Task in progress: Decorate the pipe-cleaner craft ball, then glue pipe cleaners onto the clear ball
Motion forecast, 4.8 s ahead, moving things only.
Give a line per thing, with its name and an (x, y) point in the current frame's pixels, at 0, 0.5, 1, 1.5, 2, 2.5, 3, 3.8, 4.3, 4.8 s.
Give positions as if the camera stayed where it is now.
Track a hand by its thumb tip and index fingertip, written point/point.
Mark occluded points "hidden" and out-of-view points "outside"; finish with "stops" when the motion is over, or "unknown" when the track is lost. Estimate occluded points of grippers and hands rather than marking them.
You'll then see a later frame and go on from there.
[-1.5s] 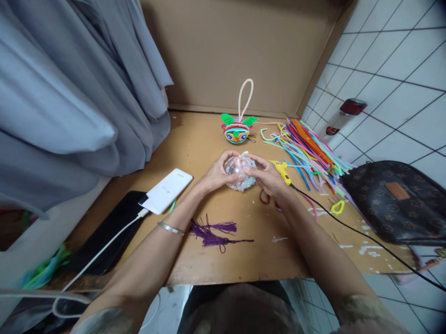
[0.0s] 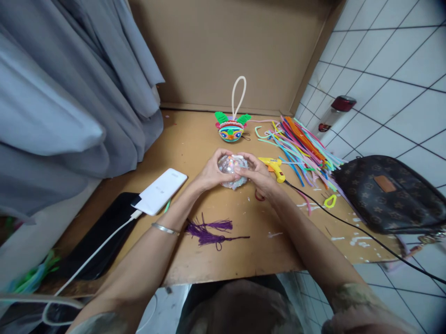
yellow hot glue gun: (275, 167) (269, 162) (276, 146) (258, 147) (257, 147) (256, 148) (256, 147) (256, 149) (260, 146) (257, 148)
left hand: (239, 178)/(231, 157) (234, 169)/(222, 152) stops
right hand: (234, 168)/(235, 156) (263, 164)/(279, 162) (271, 155)/(282, 151) (256, 157)/(264, 152) (255, 156)/(264, 153) (255, 157)/(263, 156) stops

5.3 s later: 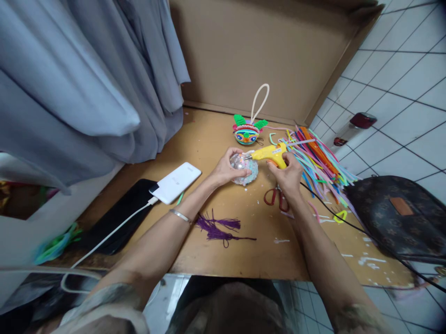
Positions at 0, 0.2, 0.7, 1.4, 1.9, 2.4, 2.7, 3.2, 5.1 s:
yellow hot glue gun: (272, 153) (271, 153) (272, 152) (273, 153) (274, 152) (276, 151) (276, 151) (276, 152) (281, 163)
right hand: (269, 162)/(279, 163) (269, 162)/(279, 163) (269, 161)/(280, 163) (271, 162)/(281, 163) (272, 161)/(283, 162) (274, 161)/(283, 162) (274, 161)/(284, 161) (275, 160)/(285, 161) (277, 168)/(285, 167)

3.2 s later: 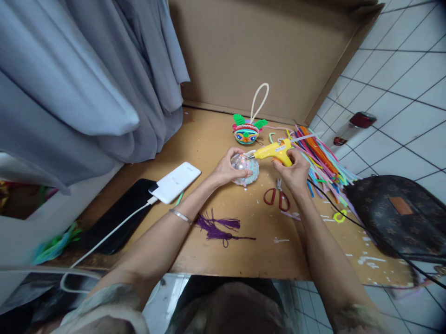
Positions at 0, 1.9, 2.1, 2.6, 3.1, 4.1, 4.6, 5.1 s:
yellow hot glue gun: (276, 151) (281, 162) (278, 167) (285, 172) stops
left hand: (251, 174)/(242, 155) (251, 174)/(243, 155) (251, 174)/(243, 156) (255, 179)/(250, 158) stops
right hand: (275, 160)/(284, 160) (277, 167)/(284, 167) (276, 167)/(285, 168) (260, 160)/(254, 159) (264, 171)/(254, 169) (257, 174)/(250, 176) stops

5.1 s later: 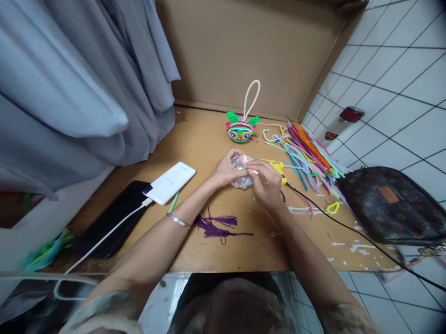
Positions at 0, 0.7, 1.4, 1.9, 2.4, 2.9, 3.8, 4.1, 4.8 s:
left hand: (250, 172)/(242, 157) (250, 172)/(242, 157) (248, 172)/(243, 158) (249, 172)/(244, 158) (249, 172)/(246, 159) (248, 191)/(248, 158) (249, 188)/(247, 159) (251, 184)/(243, 156) (245, 176)/(237, 151)
right hand: (250, 170)/(244, 171) (250, 171)/(244, 170) (249, 171)/(242, 170) (249, 171)/(242, 171) (250, 171)/(243, 170) (249, 170)/(244, 170) (253, 175)/(245, 163) (257, 172)/(256, 152) (242, 178)/(246, 153)

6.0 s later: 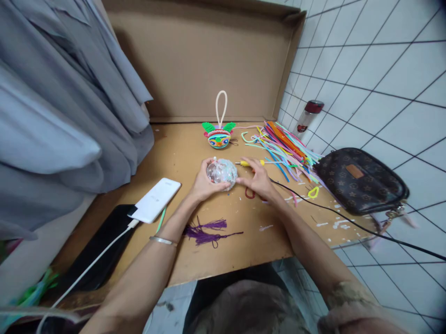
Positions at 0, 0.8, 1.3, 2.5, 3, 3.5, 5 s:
yellow hot glue gun: (255, 164) (257, 154) (248, 157) stops
right hand: (235, 177)/(237, 159) (257, 159)/(265, 157) (248, 164)/(254, 165) (246, 164)/(252, 166) (248, 165)/(253, 168) stops

